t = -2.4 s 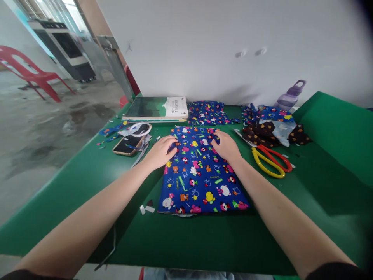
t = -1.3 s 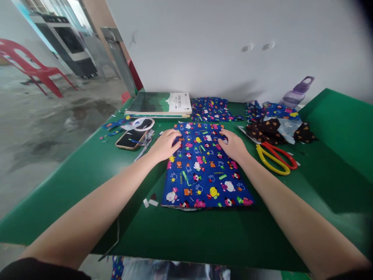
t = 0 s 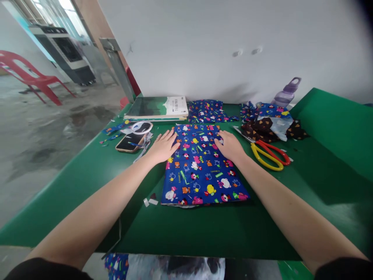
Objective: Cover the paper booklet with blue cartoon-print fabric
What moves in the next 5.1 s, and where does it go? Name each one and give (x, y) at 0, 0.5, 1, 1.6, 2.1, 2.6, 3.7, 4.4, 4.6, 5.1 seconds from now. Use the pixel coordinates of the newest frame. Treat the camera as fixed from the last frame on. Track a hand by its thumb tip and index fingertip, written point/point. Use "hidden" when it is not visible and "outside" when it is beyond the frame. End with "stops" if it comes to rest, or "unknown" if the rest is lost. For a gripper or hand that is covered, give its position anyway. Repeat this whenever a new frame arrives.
left hand: (180, 143)/(179, 134) (179, 144)/(178, 135) (182, 143)/(179, 129) (225, 219)/(241, 198) (226, 228)/(244, 198) (225, 221)/(241, 196) (226, 221)/(242, 197) unknown
right hand: (215, 139)/(216, 133) (208, 186)/(201, 158) (219, 196)/(206, 167) (223, 166)/(211, 162) (195, 165)/(185, 150) (192, 130)/(192, 121) (194, 128)/(199, 117) (199, 119)/(191, 114) (196, 120)/(189, 119) (212, 115)/(210, 111)

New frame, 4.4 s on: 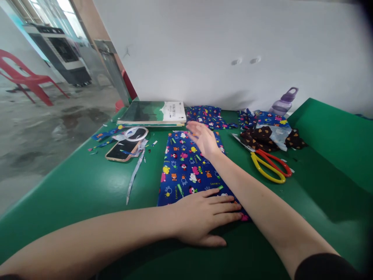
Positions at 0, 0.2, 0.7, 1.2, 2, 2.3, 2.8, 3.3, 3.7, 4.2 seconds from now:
right hand: (198, 127)/(190, 122) (195, 129)/(187, 127) (212, 123)/(210, 119) (196, 128)/(196, 125) (217, 132)/(218, 131) (220, 127)/(216, 128) (198, 157)/(193, 153) (218, 142)/(217, 135) (200, 165)/(198, 157) (200, 165)/(199, 157)

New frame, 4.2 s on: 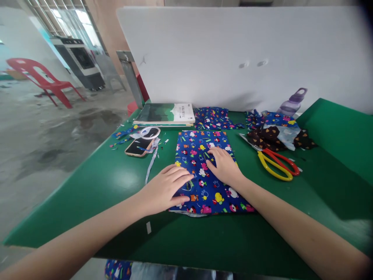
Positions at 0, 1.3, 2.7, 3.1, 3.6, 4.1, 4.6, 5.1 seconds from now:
left hand: (189, 197)/(194, 178) (177, 167)/(186, 156) (198, 205)/(198, 206) (194, 195)/(189, 203) (198, 208)/(193, 210) (190, 181)/(195, 174) (192, 183)/(190, 187) (164, 154)/(170, 153)

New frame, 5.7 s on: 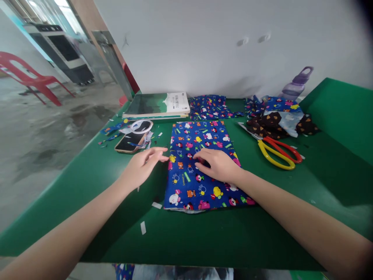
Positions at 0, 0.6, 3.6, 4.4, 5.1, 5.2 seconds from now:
booklet covered in blue cartoon-print fabric: (202, 162) (214, 160) (225, 152) (224, 152) (212, 158) (210, 159)
left hand: (163, 152)/(168, 151) (184, 183)/(199, 161) (195, 135)/(192, 126) (166, 153)/(169, 142) unknown
right hand: (197, 164)/(195, 161) (196, 151)/(201, 159) (229, 137)/(223, 141) (227, 138)/(220, 147) unknown

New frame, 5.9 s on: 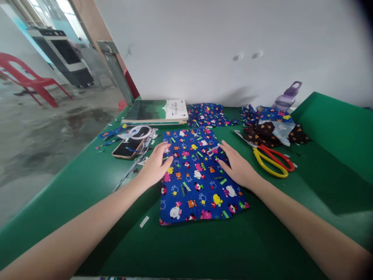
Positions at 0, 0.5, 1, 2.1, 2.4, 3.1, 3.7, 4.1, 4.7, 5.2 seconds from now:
left hand: (172, 156)/(171, 145) (174, 158)/(174, 149) (174, 158)/(174, 150) (174, 159)/(175, 151) (174, 159)/(175, 151) (174, 159)/(175, 151) (176, 161)/(182, 161) (181, 193)/(185, 187) (182, 174)/(180, 174) (182, 173)/(180, 172)
right hand: (220, 160)/(220, 145) (213, 157)/(215, 142) unknown

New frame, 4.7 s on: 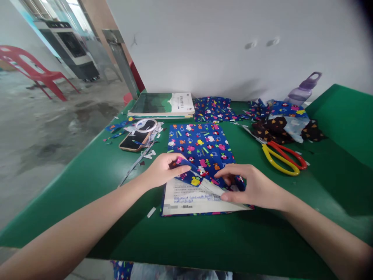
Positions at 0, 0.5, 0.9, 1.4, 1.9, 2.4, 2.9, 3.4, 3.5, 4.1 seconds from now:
left hand: (188, 168)/(186, 167) (189, 167)/(187, 166) (188, 165)/(185, 166) (189, 165)/(186, 166) (188, 165)/(183, 169) (195, 180)/(204, 172) (200, 197)/(202, 197) (204, 204)/(202, 200) (200, 200)/(198, 201) (198, 201)/(195, 204)
right hand: (222, 197)/(218, 181) (222, 194)/(229, 198) (219, 203)/(221, 202) (216, 191)/(220, 200) (214, 196)/(218, 199) (213, 198)/(217, 200) (218, 208)/(215, 200) (217, 204)/(217, 202) (215, 212)/(212, 198) (217, 205)/(213, 204)

